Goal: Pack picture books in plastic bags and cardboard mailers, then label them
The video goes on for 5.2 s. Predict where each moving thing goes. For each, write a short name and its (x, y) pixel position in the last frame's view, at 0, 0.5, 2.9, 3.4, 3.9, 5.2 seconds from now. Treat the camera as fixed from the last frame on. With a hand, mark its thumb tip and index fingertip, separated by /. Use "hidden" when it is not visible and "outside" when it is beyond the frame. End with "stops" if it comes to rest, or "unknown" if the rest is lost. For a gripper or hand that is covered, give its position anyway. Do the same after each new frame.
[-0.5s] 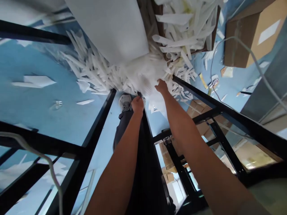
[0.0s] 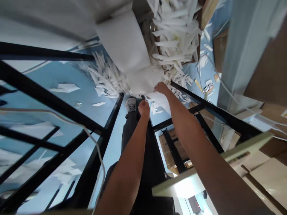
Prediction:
translucent white wrapping sheet: (146, 82) (148, 82) (165, 131) (171, 136) (170, 129) (165, 138)
right hand: (155, 88)/(156, 89) (173, 84)/(173, 90) outside outside (216, 189)/(217, 180) (208, 168)/(198, 176)

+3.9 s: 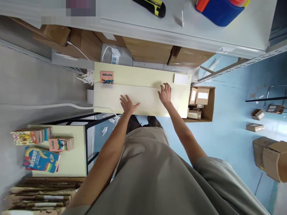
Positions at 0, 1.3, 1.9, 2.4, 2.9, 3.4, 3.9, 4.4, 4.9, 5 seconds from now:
small pink picture book: (107, 77) (107, 77) (108, 78) (138, 91) (160, 102) (157, 102) (154, 100) (157, 101) stops
translucent white wrapping sheet: (141, 100) (148, 107) (151, 108) (133, 104) (133, 104) (133, 101) (125, 99) stops
left hand: (140, 103)/(125, 95) (107, 93)/(109, 92) (105, 80)/(103, 81) (134, 91)/(132, 97) (156, 103)/(154, 104) (154, 102)/(152, 103) (151, 100)/(151, 102) (152, 103)/(152, 104) (153, 102)/(153, 103) (158, 105)/(154, 103)
right hand: (160, 91)/(161, 86) (111, 91)/(112, 97) (114, 90)/(112, 96) (139, 93)/(136, 96) (163, 103)/(162, 104) (172, 108)/(172, 109) (154, 106)/(155, 107) (161, 100)/(162, 99) (160, 96)/(161, 97) (160, 97)/(161, 95)

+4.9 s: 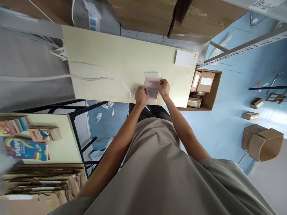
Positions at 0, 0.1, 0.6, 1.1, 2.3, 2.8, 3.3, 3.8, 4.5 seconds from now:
small pink picture book: (152, 87) (152, 85) (149, 85) (139, 86) stops
translucent white wrapping sheet: (112, 82) (111, 82) (110, 82) (105, 80) (100, 83) stops
yellow and black utility knife: outside outside outside outside outside outside outside (146, 92) (132, 80)
left hand: (148, 89)/(148, 89) (154, 92)/(149, 90) (150, 95)/(148, 90) (140, 95)/(141, 96) (149, 36)/(154, 32) outside (119, 78)/(121, 73) (129, 93)/(132, 85) (126, 87)/(129, 73)
right hand: (157, 82)/(158, 82) (156, 82)/(158, 80) (153, 83)/(148, 84) (141, 77)/(141, 76) (155, 38)/(149, 34) outside (139, 9)/outside (143, 98)/(147, 92) (131, 84)/(135, 76)

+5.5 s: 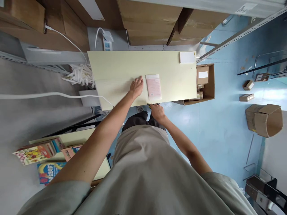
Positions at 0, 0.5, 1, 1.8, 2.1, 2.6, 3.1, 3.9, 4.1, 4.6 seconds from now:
small pink picture book: (154, 88) (154, 88) (154, 88) (154, 85) (154, 86) (162, 81) (180, 62) (176, 70) (185, 71) (172, 73)
yellow and black utility knife: (152, 105) (162, 95) outside outside stops
left hand: (144, 90)/(144, 79) (146, 92)/(143, 80) (161, 22)/outside (152, 85)/(147, 81) (156, 91)/(151, 86) (159, 84)/(152, 82) (182, 66)/(173, 71) (170, 72)/(161, 72) (180, 72)/(171, 77) (171, 79)/(165, 72)
right hand: (154, 109)/(151, 107) (162, 101)/(161, 92) outside (159, 76)/(158, 72) (159, 87)/(159, 85) (165, 81)/(165, 79) (189, 60)/(183, 60) (189, 65)/(184, 76) (198, 65)/(186, 75) (180, 70)/(177, 80)

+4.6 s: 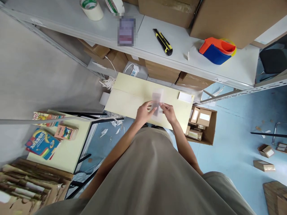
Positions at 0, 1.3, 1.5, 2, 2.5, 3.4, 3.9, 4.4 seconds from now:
small pink picture book: (157, 103) (120, 88) (121, 85) stops
brown cardboard mailer box: outside outside outside outside outside (6, 214) outside outside
left hand: (156, 107)/(154, 101) (120, 92)/(120, 86) (121, 90)/(121, 84) (107, 100)/(110, 96) (69, 143)/(72, 137) (39, 211)/(31, 203) outside/(27, 208) outside
right hand: (160, 103)/(161, 110) (124, 92)/(125, 91) (124, 90)/(125, 89) (109, 91)/(115, 98) (70, 136)/(83, 135) (35, 210)/(38, 211) outside outside

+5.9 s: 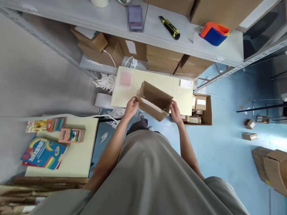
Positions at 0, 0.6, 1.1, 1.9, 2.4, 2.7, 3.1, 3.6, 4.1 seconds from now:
brown cardboard mailer box: (154, 102) (155, 84) (166, 72) (168, 79) (168, 78) (169, 75) (169, 78) (168, 78) (168, 75)
left hand: (138, 102)/(140, 99) (147, 80)/(152, 82) (151, 78)/(152, 79) (154, 85)/(150, 86) (153, 85)/(149, 84) (149, 95)/(151, 90) (154, 91)/(151, 85) (153, 91)/(153, 85) (154, 89)/(153, 85)
right hand: (169, 104)/(168, 101) (173, 94)/(166, 94) unknown

